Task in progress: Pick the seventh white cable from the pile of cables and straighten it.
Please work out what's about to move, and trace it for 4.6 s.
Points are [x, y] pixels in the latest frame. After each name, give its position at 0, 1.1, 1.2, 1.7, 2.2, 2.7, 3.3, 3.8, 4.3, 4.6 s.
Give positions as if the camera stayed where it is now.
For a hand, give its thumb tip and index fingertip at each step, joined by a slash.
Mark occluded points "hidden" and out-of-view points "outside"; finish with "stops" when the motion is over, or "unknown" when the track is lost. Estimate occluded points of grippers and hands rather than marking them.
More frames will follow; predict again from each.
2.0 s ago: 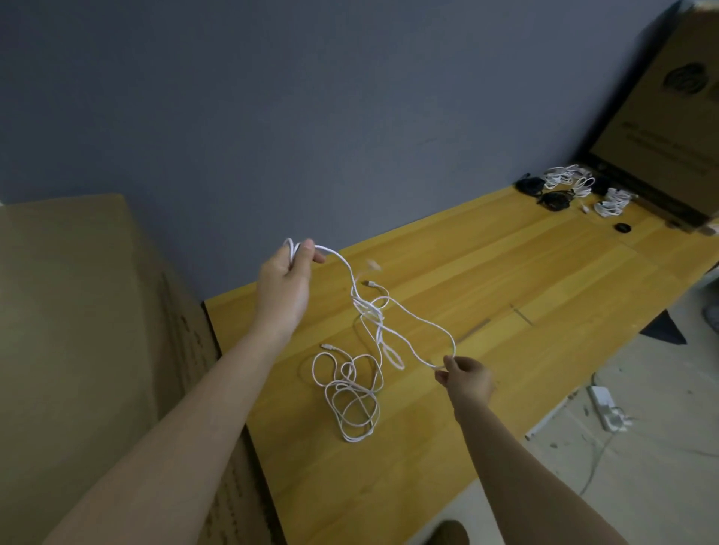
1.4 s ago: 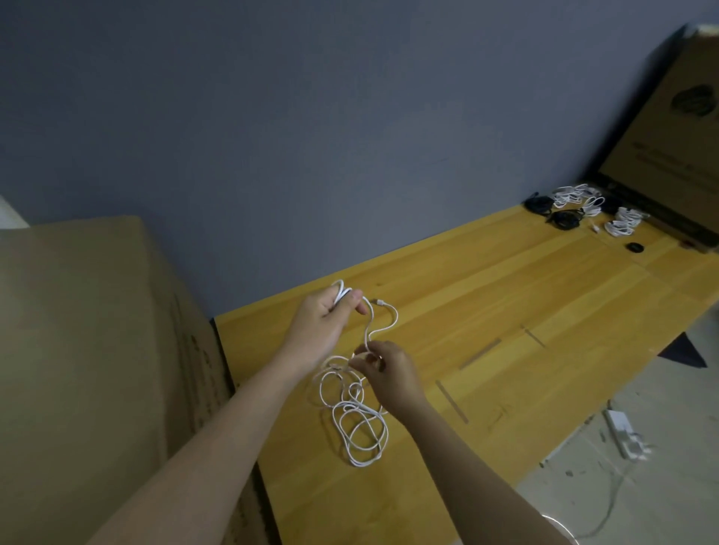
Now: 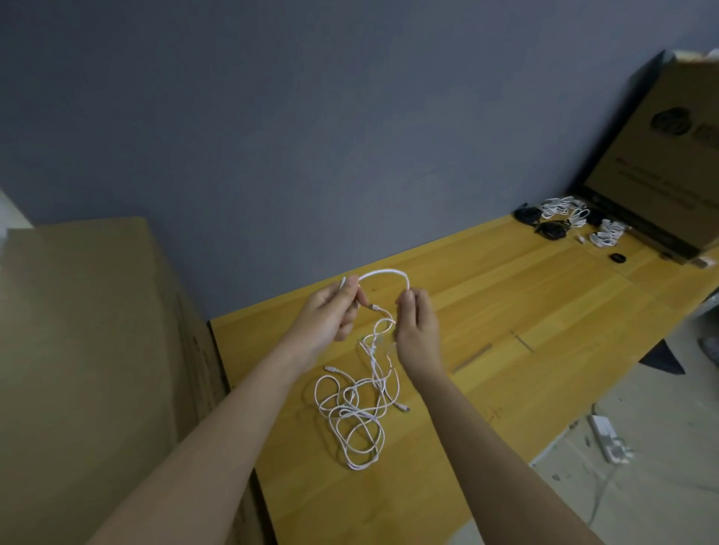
white cable: [384, 273] [385, 342] [394, 342] [390, 336] [380, 325] [394, 288] [394, 296] [375, 302] [355, 317] [356, 309]
left hand: [353, 274]/[364, 305] [394, 330]/[379, 346] [410, 346]/[376, 352] [403, 349]/[397, 370] [357, 288]/[372, 314] [308, 267]/[324, 284] [378, 294]/[391, 314] [377, 286]/[381, 318] [354, 294]/[365, 306] [368, 314]/[361, 327]
right hand: [406, 295]/[394, 307] [408, 355]/[404, 349] [409, 353]/[414, 352] [400, 327]/[391, 335] [390, 362]/[388, 369] [487, 321]/[485, 320] [394, 336]/[393, 304] [375, 314]/[363, 319] [376, 384]/[357, 359] [373, 360]/[370, 356]

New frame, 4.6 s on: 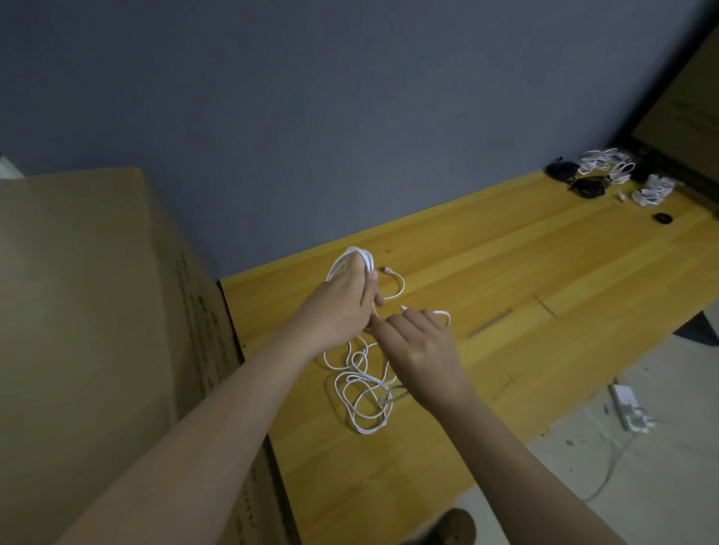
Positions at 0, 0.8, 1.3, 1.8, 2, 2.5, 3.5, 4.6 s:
white cable: [362, 264] [382, 300] [405, 287] [384, 269] [383, 265] [392, 270] [385, 252] [385, 255]
left hand: [375, 269]/[367, 284] [366, 272]/[347, 292] [361, 252]/[344, 275] [370, 252]/[350, 278] [368, 248]/[354, 277] [356, 240]/[345, 270] [357, 238]/[366, 262] [342, 234]/[356, 253]
right hand: [380, 320]/[376, 315] [430, 313]/[425, 307] [479, 333]/[473, 339] [378, 318]/[390, 285] [389, 309]/[391, 300] [449, 293]/[449, 294] [416, 288]/[417, 266] [410, 292]/[408, 313]

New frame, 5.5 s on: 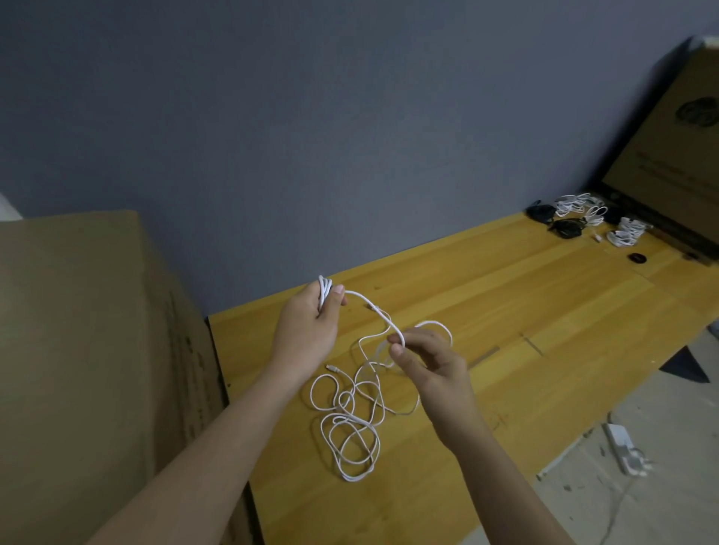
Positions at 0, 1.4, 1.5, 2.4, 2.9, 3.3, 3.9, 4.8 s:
white cable: [362, 299] [363, 303] [346, 298] [344, 310] [367, 326] [361, 321] [320, 279] [317, 279]
left hand: [335, 281]/[344, 301] [339, 269]/[344, 303] [331, 263]/[338, 291] [362, 320]/[352, 316] [381, 341]/[381, 343] [365, 332]/[368, 332] [307, 268]/[305, 291] [323, 273]/[334, 290]
right hand: [391, 348]/[389, 345] [368, 280]/[366, 283] [357, 311]/[355, 306] [375, 362]/[364, 369] [405, 346]/[399, 350] [415, 319]/[402, 316] [436, 306]/[436, 317] [408, 274]/[384, 240]

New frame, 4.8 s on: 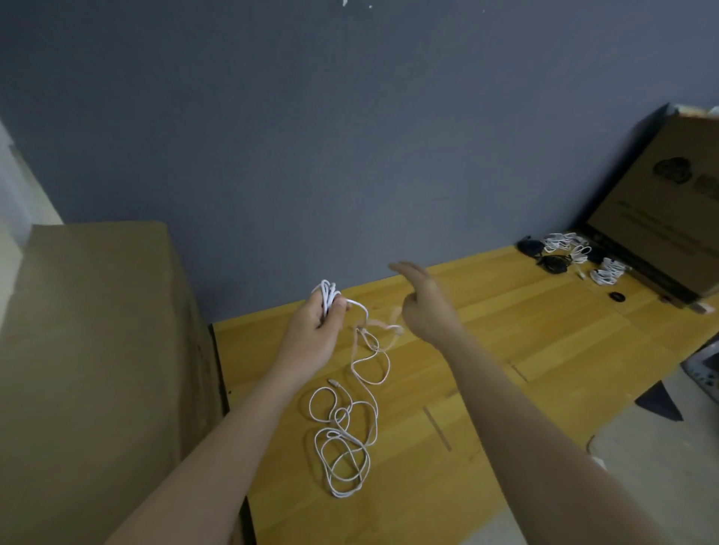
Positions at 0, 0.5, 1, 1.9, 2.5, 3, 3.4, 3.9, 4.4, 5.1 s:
white cable: [335, 299] [342, 293] [351, 313] [333, 311] [348, 320] [362, 335] [339, 308] [359, 336] [376, 341] [345, 319]
left hand: [340, 294]/[350, 310] [349, 294]/[356, 308] [354, 295]/[344, 323] [343, 285]/[354, 302] [374, 313]/[366, 343] [359, 303]/[351, 333] [359, 308]/[364, 323] [386, 329]/[364, 356] [376, 311]/[372, 343] [371, 337]/[361, 333]
right hand: [412, 300]/[392, 267] [396, 264]/[403, 271] [370, 304]/[369, 312] [351, 354]/[356, 360] [374, 336]/[371, 334] [376, 332]/[363, 328] [328, 387]/[331, 376] [408, 365]/[406, 360] [379, 340]/[367, 350] [362, 382]/[360, 384]

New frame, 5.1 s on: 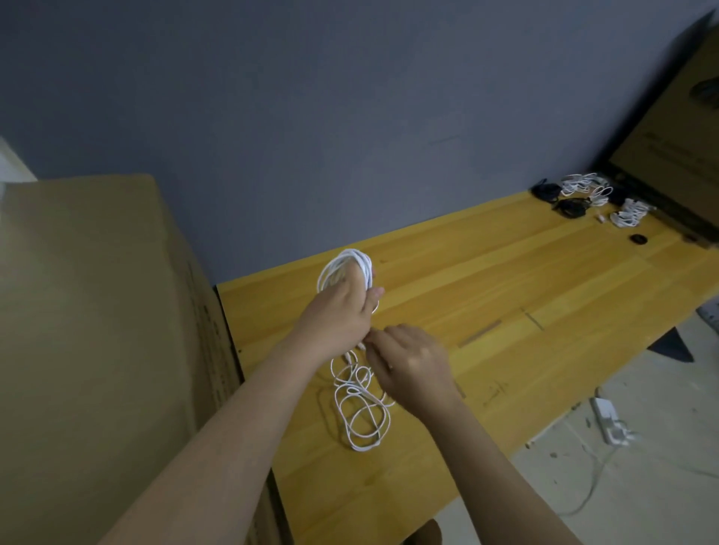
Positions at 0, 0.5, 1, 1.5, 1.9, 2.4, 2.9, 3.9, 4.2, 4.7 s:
white cable: [351, 267] [373, 285] [356, 252] [360, 264] [342, 253] [394, 312] [383, 300] [369, 314] [376, 313] [366, 315]
left hand: [380, 285]/[369, 282] [395, 280]/[366, 310] [347, 237]/[345, 277] [344, 224]/[355, 267] [359, 258]/[363, 267] [403, 283]/[384, 335] [383, 259]/[366, 294] [372, 256]/[389, 330] [374, 254]/[374, 314] [368, 252]/[359, 311]
right hand: [373, 333]/[371, 335] [392, 275]/[393, 279] [434, 199]/[424, 201] [388, 278]/[384, 303] [347, 347]/[354, 350] [401, 300]/[403, 302] [390, 298]/[388, 324] [392, 288]/[387, 290] [395, 290]/[368, 283] [379, 292]/[363, 301]

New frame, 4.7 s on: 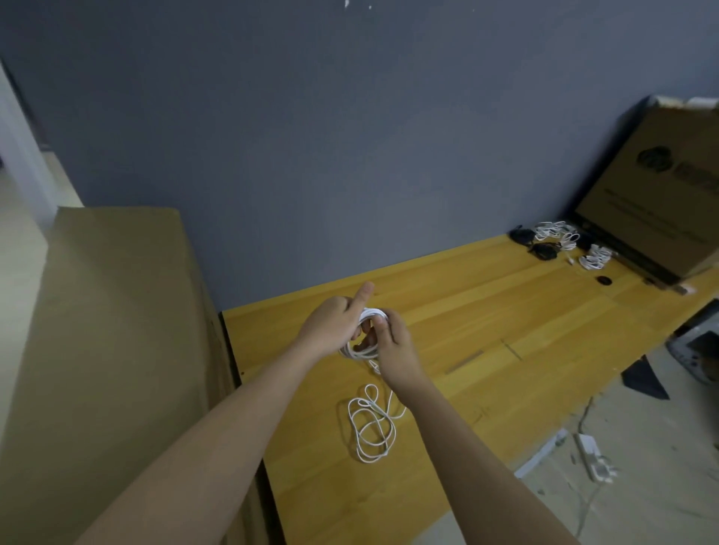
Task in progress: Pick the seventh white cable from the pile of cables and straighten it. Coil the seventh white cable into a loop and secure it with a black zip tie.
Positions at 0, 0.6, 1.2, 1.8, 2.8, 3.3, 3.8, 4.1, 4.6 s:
white cable: [366, 333] [399, 333] [572, 326] [636, 297] [647, 287] [633, 277] [667, 292] [664, 290] [655, 249]
black cable tie: hidden hidden [647, 282] [647, 282] [647, 282] [647, 282] [650, 283] [646, 280] [628, 248]
left hand: [370, 280]/[360, 330] [407, 321]/[398, 323] [568, 306]/[558, 313] [637, 288]/[635, 292] [612, 283]/[603, 285] [601, 274]/[594, 276] [651, 276]/[649, 276] [647, 274]/[649, 278] [632, 243]/[628, 245]
right hand: [378, 314]/[364, 322] [415, 315]/[405, 326] [581, 316]/[564, 324] [644, 290]/[639, 302] [651, 278]/[648, 286] [632, 270]/[634, 274] [671, 284]/[670, 290] [666, 282]/[665, 288] [652, 241]/[650, 244]

